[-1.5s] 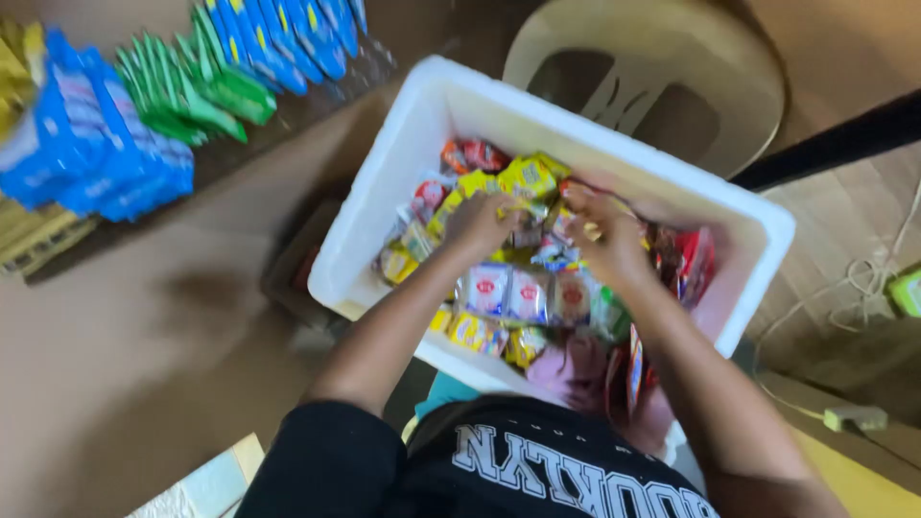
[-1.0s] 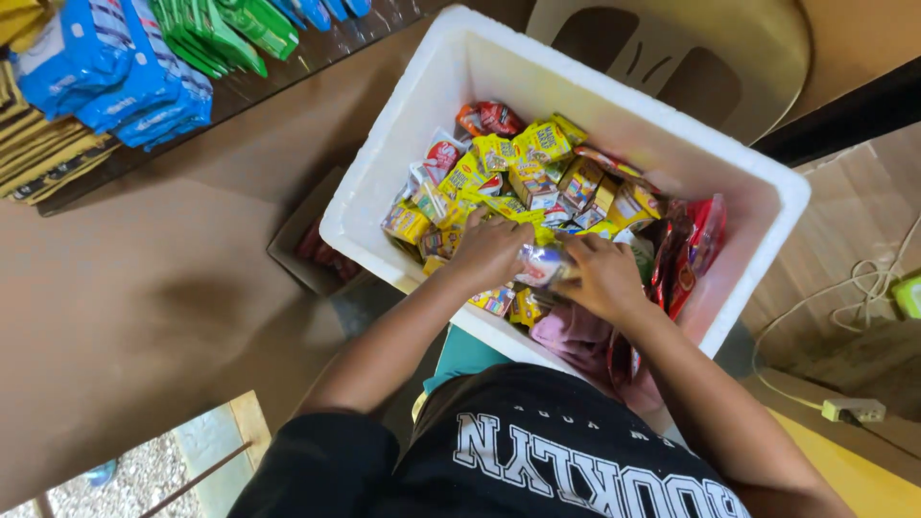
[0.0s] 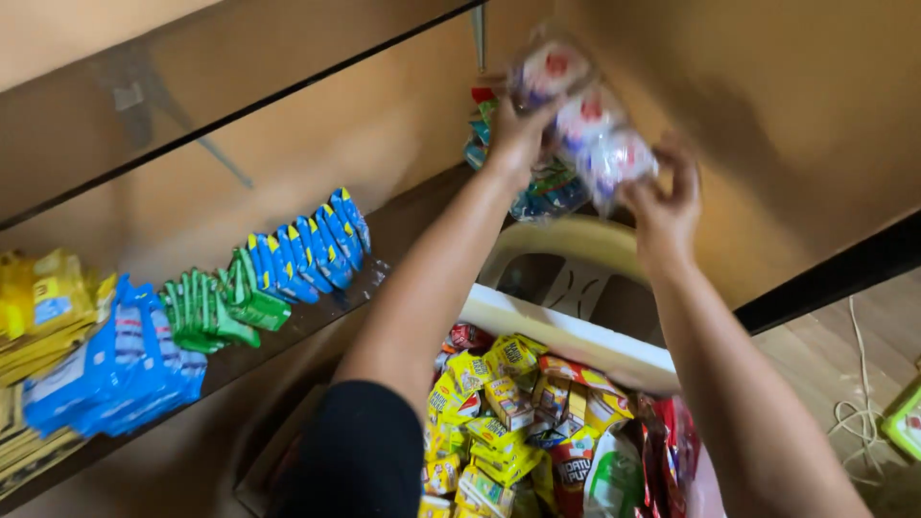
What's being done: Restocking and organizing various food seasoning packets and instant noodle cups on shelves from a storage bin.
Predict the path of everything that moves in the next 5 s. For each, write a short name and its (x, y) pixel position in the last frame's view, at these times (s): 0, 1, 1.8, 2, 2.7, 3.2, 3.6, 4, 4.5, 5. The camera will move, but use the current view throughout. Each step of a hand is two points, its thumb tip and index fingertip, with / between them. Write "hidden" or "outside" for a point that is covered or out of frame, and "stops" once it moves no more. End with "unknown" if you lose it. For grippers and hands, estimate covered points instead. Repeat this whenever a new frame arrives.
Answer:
long yellow Magic Sarap sachet strip: (455, 391) (439, 364) (442, 435) outside outside outside outside outside hidden outside
left hand: (560, 99)/(546, 100) (500, 348)/(485, 325) (427, 426)/(412, 405) (432, 505)/(428, 475) (400, 512)/(418, 499) (479, 431)/(490, 430) (526, 468)/(531, 442) (519, 476)/(523, 440) outside outside/(649, 494)
right hand: (630, 187)/(659, 147) (558, 334)/(559, 321) (510, 438)/(500, 423) (501, 468)/(496, 403) (542, 433)/(544, 390) outside/(550, 406) (720, 453)/(681, 382) outside (721, 505)/(767, 393) (725, 469)/(679, 381)

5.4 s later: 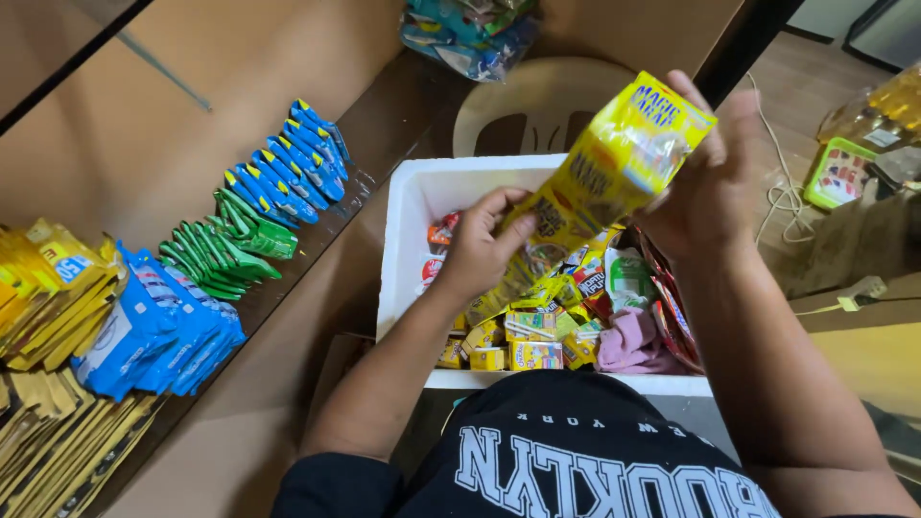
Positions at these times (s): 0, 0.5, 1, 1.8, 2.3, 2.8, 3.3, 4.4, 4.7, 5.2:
long yellow Magic Sarap sachet strip: (597, 180) (616, 158) (590, 193) (603, 165) (652, 128) (641, 137) (647, 127) (645, 129) (649, 137) (664, 120)
left hand: (534, 218)/(537, 204) (567, 233)/(525, 151) (557, 239)/(555, 219) (550, 258)/(544, 238) (512, 262)/(497, 238) (613, 152)/(580, 86) (664, 61)/outside (647, 54)/(649, 8) (656, 61)/(660, 13) (627, 159)/(592, 100)
right hand: (721, 118)/(666, 80) (684, 89)/(665, 29) (708, 119)/(628, 78) (689, 75)/(627, 65) outside (724, 50)/outside (707, 34)/(621, 24) (767, 35)/(641, 31) (695, 101)/(648, 45) outside

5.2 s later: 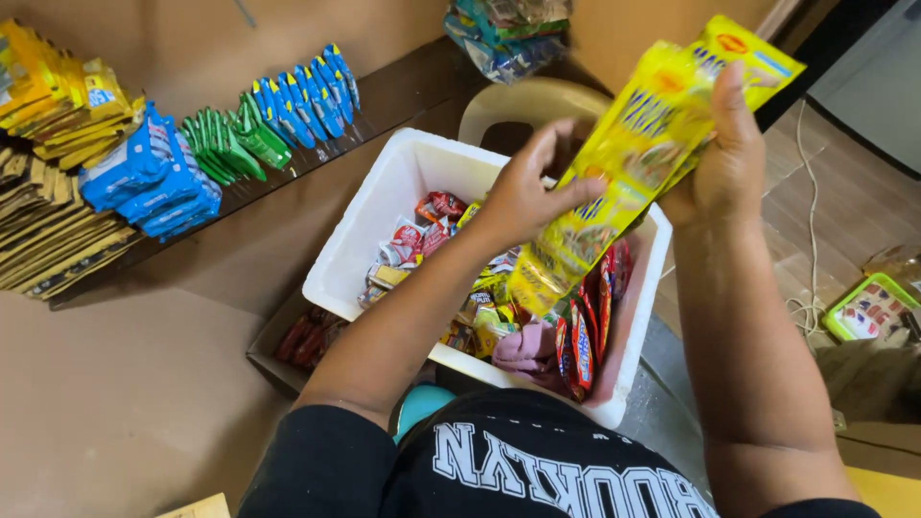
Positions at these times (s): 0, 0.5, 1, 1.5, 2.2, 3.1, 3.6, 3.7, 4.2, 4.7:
long yellow Magic Sarap sachet strip: (633, 158) (653, 151) (669, 147) (548, 205) (595, 185) (714, 197) (613, 212) (615, 210) (612, 206) (610, 214)
left hand: (595, 183)/(580, 122) (483, 223)/(503, 215) (558, 228)/(558, 212) (543, 179)/(539, 175) (617, 128)/(592, 130) (515, 278)/(517, 275) (586, 162)/(591, 177) (584, 153)/(594, 168) (609, 170)/(622, 141) (555, 257)/(559, 195)
right hand: (744, 74)/(676, 59) (767, 35)/(712, 40) (797, 37)/(750, 20) (690, 161)/(731, 153) (553, 242)/(554, 178) (868, 104)/(858, 33) (696, 185)/(619, 143) (694, 193)/(617, 151) (649, 196)/(606, 161) (638, 177)/(607, 158)

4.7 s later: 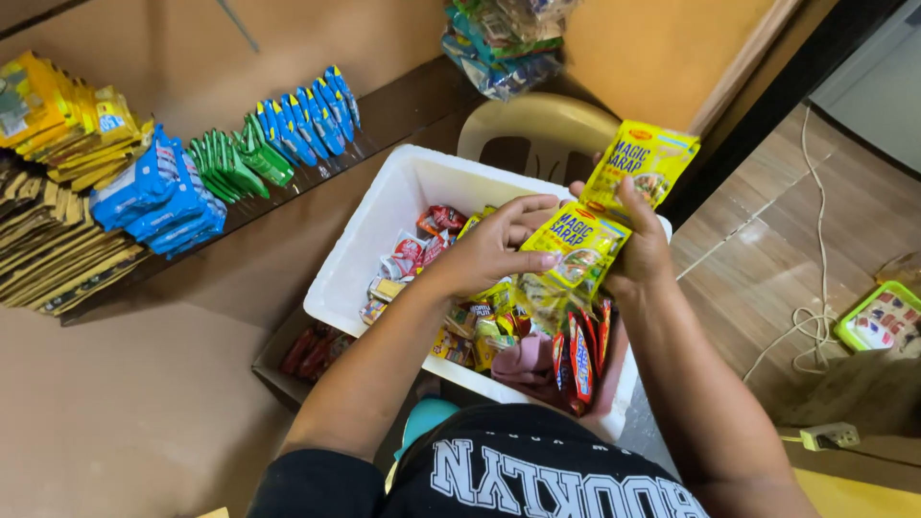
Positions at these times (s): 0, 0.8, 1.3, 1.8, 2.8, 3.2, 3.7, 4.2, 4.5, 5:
long yellow Magic Sarap sachet strip: (604, 216) (634, 175) (547, 232) (582, 215) (570, 212) (540, 177) (548, 40) (551, 8) outside (551, 2)
left hand: (550, 259)/(553, 199) (574, 258)/(573, 222) (557, 244)/(558, 219) (576, 208)/(568, 177) (574, 206)/(572, 192) (528, 116)/(526, 114) outside (534, 8)/outside outside (525, 24)/(518, 2)
right hand: (630, 179)/(601, 162) (739, 119)/(670, 93) (566, 290)/(626, 157) (610, 196)/(598, 178) (632, 164)/(564, 168) (547, 202)/(545, 179) (568, 53)/(577, 35) (582, 47)/(588, 15) (543, 67)/(562, 14) (551, 73)/(583, 21)

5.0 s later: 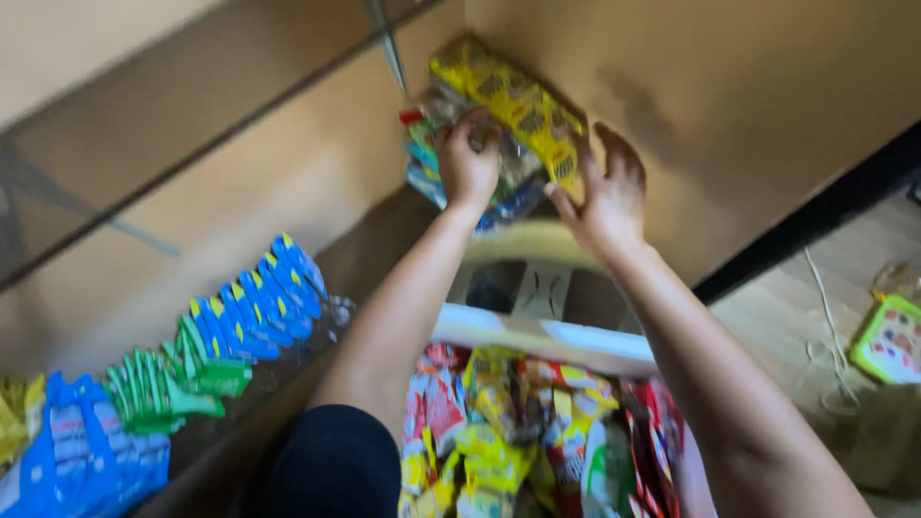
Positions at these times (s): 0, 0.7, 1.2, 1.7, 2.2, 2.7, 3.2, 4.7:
yellow Magic Sarap sachet strip: (492, 458) (532, 440) (514, 458) outside outside (593, 515) outside (568, 324)
left hand: (494, 133)/(479, 111) (519, 428)/(501, 390) (486, 443)/(477, 420) (500, 461)/(494, 429) (510, 506)/(501, 475) (414, 481)/(428, 462) (540, 475)/(549, 459) (461, 263)/(460, 258)
right hand: (545, 194)/(571, 134) (545, 478)/(543, 432) (554, 473)/(550, 441) (594, 482)/(586, 443) (704, 472)/(713, 452) (733, 414)/(742, 406) (658, 451)/(647, 426) (675, 347)/(669, 322)

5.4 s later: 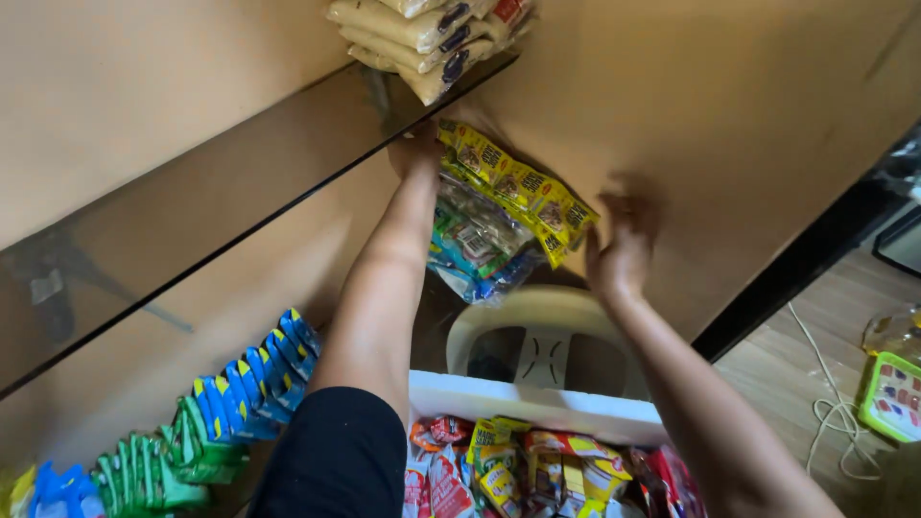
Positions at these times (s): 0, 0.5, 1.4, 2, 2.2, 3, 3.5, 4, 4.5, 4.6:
yellow Magic Sarap sachet strip: (515, 184) (513, 167) (523, 203) hidden hidden hidden hidden hidden hidden hidden
short yellow Magic Sarap sachet strip: hidden hidden hidden outside outside (500, 506) (529, 481) (541, 460) (553, 478) (541, 471)
yellow Magic Sarap packet: (491, 439) (491, 439) (491, 439) (491, 439) (491, 439) (491, 439) (491, 439) (474, 405) (453, 407) (444, 417)
left hand: (434, 116)/(420, 122) (491, 167)/(477, 142) (493, 211)/(476, 190) (436, 516)/(425, 507) outside outside/(482, 491) (449, 489)/(448, 485) (481, 416)/(462, 407) (470, 422)/(453, 420) (469, 430)/(456, 424)
right hand: (591, 224)/(602, 197) (541, 232)/(528, 203) (550, 276)/(563, 229) outside/(475, 500) outside (488, 496)/(485, 485) (528, 485)/(530, 458) (558, 473)/(548, 422) (566, 492)/(548, 464) (550, 479)/(538, 462)

